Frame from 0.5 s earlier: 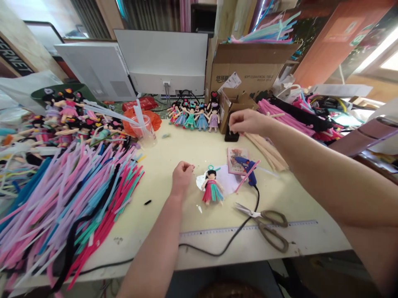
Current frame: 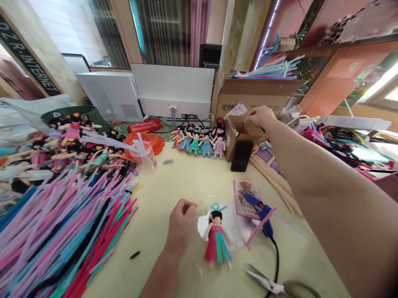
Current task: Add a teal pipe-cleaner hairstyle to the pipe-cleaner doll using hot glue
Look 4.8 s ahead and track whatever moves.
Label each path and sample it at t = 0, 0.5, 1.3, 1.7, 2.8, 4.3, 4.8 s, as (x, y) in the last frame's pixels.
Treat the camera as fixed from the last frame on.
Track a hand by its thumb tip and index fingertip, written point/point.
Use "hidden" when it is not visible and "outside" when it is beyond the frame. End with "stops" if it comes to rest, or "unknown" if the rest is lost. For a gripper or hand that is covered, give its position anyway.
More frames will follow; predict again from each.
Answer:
blue hot glue gun: (261, 210) (261, 210) (261, 210) (261, 210) (261, 210) hidden (261, 197)
pink pipe cleaner: (261, 226) (261, 226) (261, 226) (257, 224) (123, 240) stops
tiny pink pipe-cleaner piece: (195, 205) (195, 203) (200, 206) (202, 207) (201, 207) (214, 204) (211, 202)
left hand: (194, 203)/(194, 207) (194, 202)/(194, 206) (200, 206)/(198, 205) (203, 207)/(201, 207) (203, 210)/(203, 211) (215, 205)/(212, 205) (213, 203)/(210, 203)
right hand: (248, 119)/(249, 118) (246, 128)/(245, 127) (270, 251)/(269, 259) (250, 234)/(253, 244) (163, 278)/(161, 277) unknown

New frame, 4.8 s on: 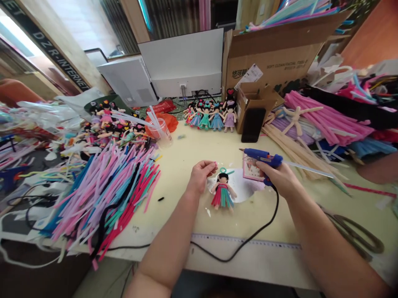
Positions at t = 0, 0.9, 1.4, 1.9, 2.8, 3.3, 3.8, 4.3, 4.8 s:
blue hot glue gun: (264, 159) (247, 173) (243, 173) (246, 172) stops
right hand: (255, 163)/(256, 169) (237, 176)/(241, 184) (235, 176)/(237, 183) (235, 176)/(237, 180) (235, 176)/(238, 182) (235, 177)/(239, 182) (235, 176)/(237, 180) stops

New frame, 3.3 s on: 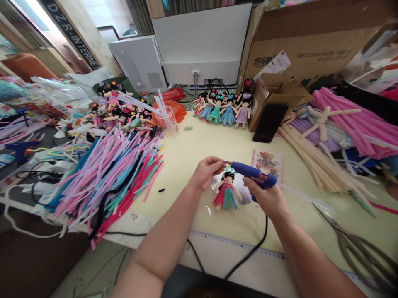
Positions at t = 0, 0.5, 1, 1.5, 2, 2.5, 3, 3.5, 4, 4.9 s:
blue hot glue gun: (256, 175) (256, 175) (257, 175) (257, 175) (257, 175) (257, 175) (258, 175) (259, 175) (260, 177) (274, 166)
right hand: (243, 178)/(246, 184) (243, 178)/(244, 181) (243, 177)/(245, 180) (243, 177)/(244, 178) (243, 178)/(244, 180) (243, 178)/(245, 181) (243, 178)/(245, 182) (245, 179)/(247, 183) (248, 181)/(250, 182) (267, 166)/(269, 162)

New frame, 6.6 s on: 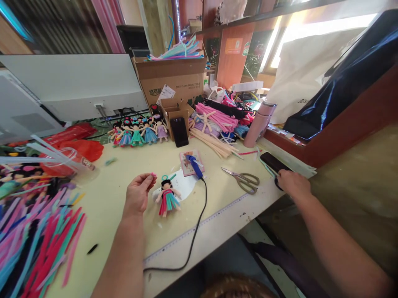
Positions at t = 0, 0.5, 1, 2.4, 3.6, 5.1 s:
small black-handled scissors: (279, 181) (274, 181) (276, 169) (158, 174) (167, 181) (166, 181)
tiny pink pipe-cleaner piece: (154, 175) (155, 176) (156, 177) (150, 179) (158, 185) (156, 185)
left hand: (155, 176)/(152, 175) (155, 176)/(153, 176) (157, 177)/(154, 176) (149, 179)/(150, 179) (159, 183)/(159, 186) (159, 183)/(157, 186)
right hand: (280, 175)/(277, 176) (271, 174)/(275, 177) (274, 172)/(276, 171) (163, 181)/(163, 182) (168, 184)/(165, 189) (167, 184)/(165, 187)

